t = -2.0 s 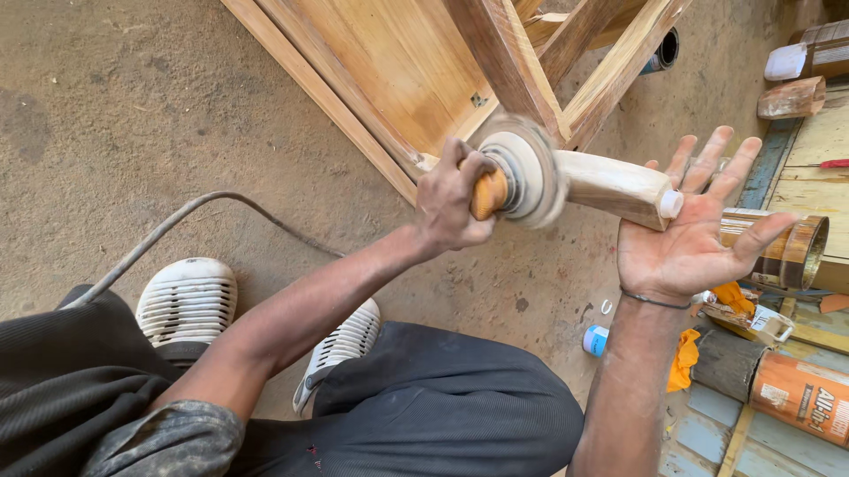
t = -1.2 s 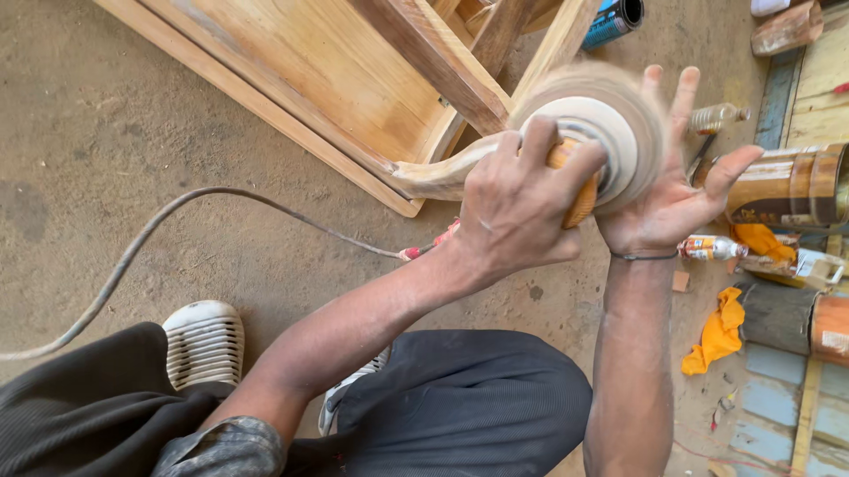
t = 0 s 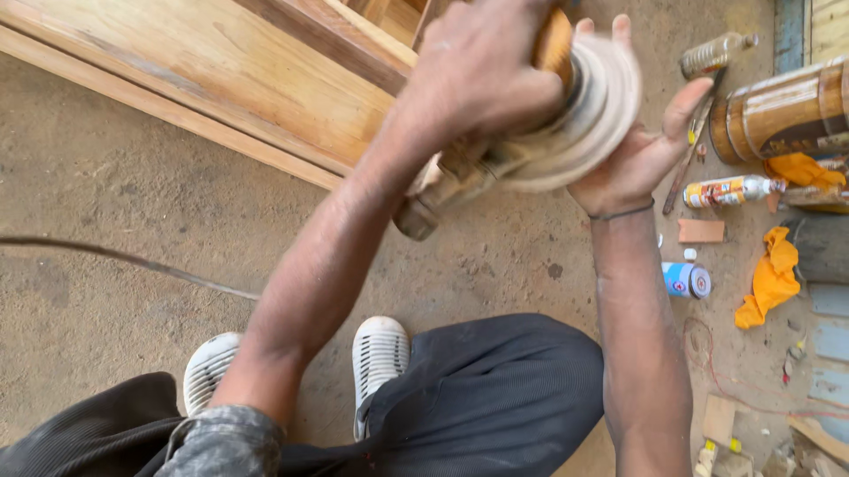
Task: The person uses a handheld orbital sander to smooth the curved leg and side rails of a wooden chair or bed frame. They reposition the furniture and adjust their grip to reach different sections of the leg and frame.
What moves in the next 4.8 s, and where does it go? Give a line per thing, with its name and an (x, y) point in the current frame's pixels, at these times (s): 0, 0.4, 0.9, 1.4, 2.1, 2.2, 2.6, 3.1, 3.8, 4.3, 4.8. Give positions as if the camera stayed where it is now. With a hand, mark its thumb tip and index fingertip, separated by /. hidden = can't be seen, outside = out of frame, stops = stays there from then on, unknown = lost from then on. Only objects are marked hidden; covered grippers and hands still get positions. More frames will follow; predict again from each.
orange orbital sander with air hose: (557, 106) (469, 161) (398, 113) (262, 147) (504, 102) (522, 87) (541, 111) (319, 160) (407, 216) (456, 191) (508, 187)
left hand: (543, 107)/outside (459, 190)/(438, 132) (399, 150)/(350, 98) (260, 169)/(188, 155) (496, 92)/(498, 43) (522, 81)/(526, 38) (548, 92)/(559, 41) (324, 181)/(278, 139) (397, 253)/(367, 225) (378, 42)/outside (368, 35)/outside
right hand: (719, 86)/(621, 22) (708, 89)/(621, 21) (524, 250)/(547, 181) (289, 217)/(299, 166) (593, 153)/(522, 103) (589, 158)/(531, 105) (558, 172)/(534, 134) (367, 277)/(395, 244) (394, 258)/(415, 245) (428, 210)/(438, 208) (466, 189)/(516, 210)

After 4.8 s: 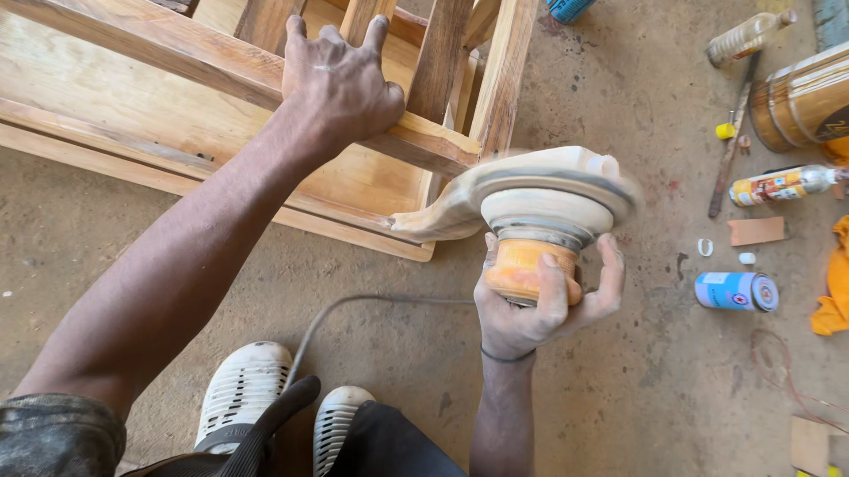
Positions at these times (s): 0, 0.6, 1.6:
orange orbital sander with air hose: (541, 236) (572, 233) (597, 243)
left hand: (376, 85)/(371, 13) (401, 75)/(386, 56) (403, 74)/(385, 78)
right hand: (494, 238)/(554, 265) (522, 230)/(597, 256) (539, 229)/(640, 266)

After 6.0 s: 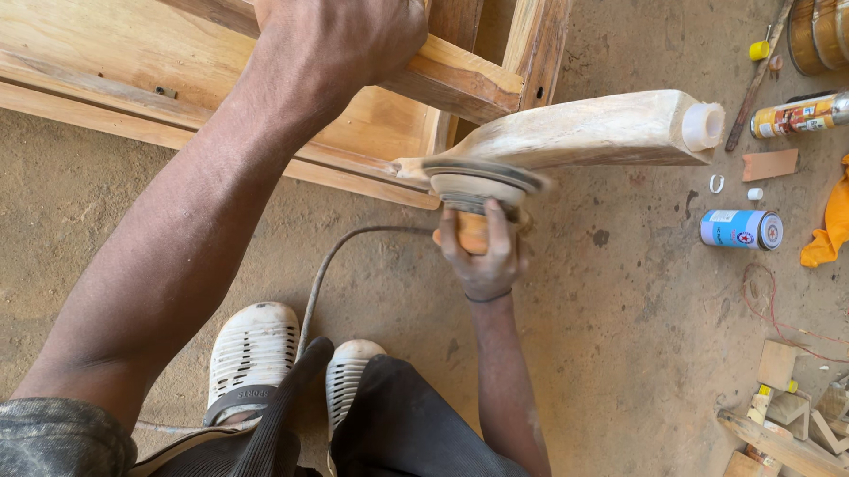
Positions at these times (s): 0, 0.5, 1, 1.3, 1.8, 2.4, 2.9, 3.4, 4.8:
orange orbital sander with air hose: (478, 205) (451, 208) (507, 208) (438, 199) (461, 201) (443, 187) (439, 182) (451, 184) (474, 175)
right hand: (453, 209)/(452, 209) (427, 216)/(421, 208) (489, 217)/(471, 217) (431, 217)/(411, 216) (432, 211)/(441, 205) (420, 208)/(419, 201) (418, 208)/(417, 196) (432, 206)/(434, 198) (445, 194)/(449, 187)

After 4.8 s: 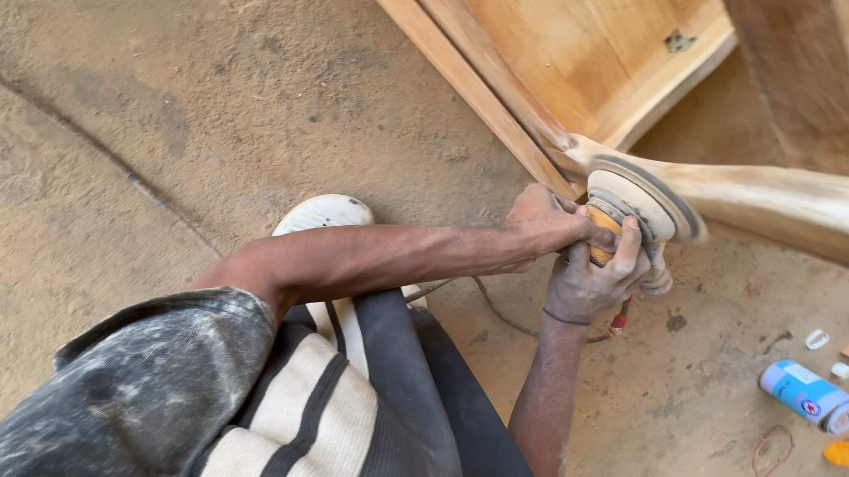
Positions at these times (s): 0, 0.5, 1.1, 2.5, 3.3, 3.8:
orange orbital sander with air hose: (626, 216) (768, 290) (604, 213) outside (558, 197) (598, 216)
left hand: (608, 239)/(587, 236) (749, 338)/(698, 319) (585, 232)/(569, 226) outside/(834, 395) (539, 210)/(530, 205) (568, 274)/(558, 255)
right hand: (577, 215)/(593, 214) (699, 288)/(796, 328) (563, 221)/(566, 216) (726, 339)/outside (520, 206)/(523, 187) (565, 249)/(558, 224)

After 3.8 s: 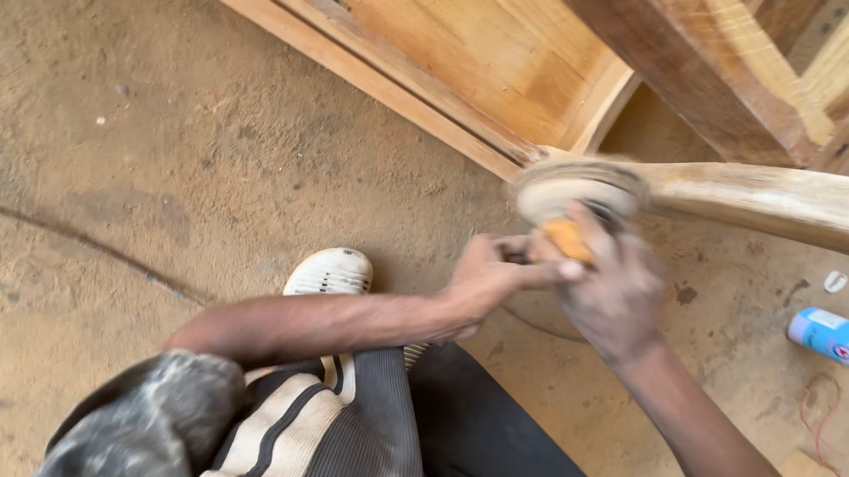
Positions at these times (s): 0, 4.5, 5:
orange orbital sander with air hose: (577, 215) (312, 23) (468, 120)
right hand: (554, 250)/(541, 230) (301, 70)/outside (446, 140)/(488, 102)

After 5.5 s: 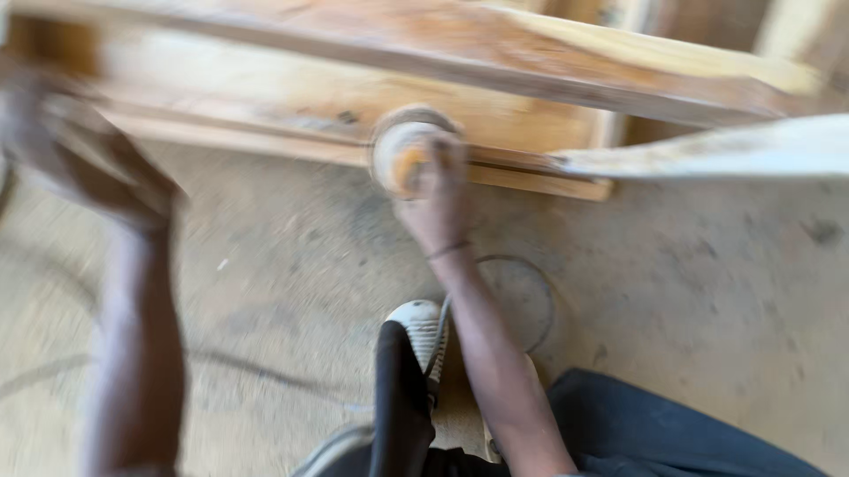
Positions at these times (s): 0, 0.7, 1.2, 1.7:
orange orbital sander with air hose: (413, 156) (497, 162) (583, 216) (518, 181)
right hand: (406, 180)/(433, 136) (482, 187)/(515, 140) (555, 232)/(606, 195) (503, 200)/(536, 162)

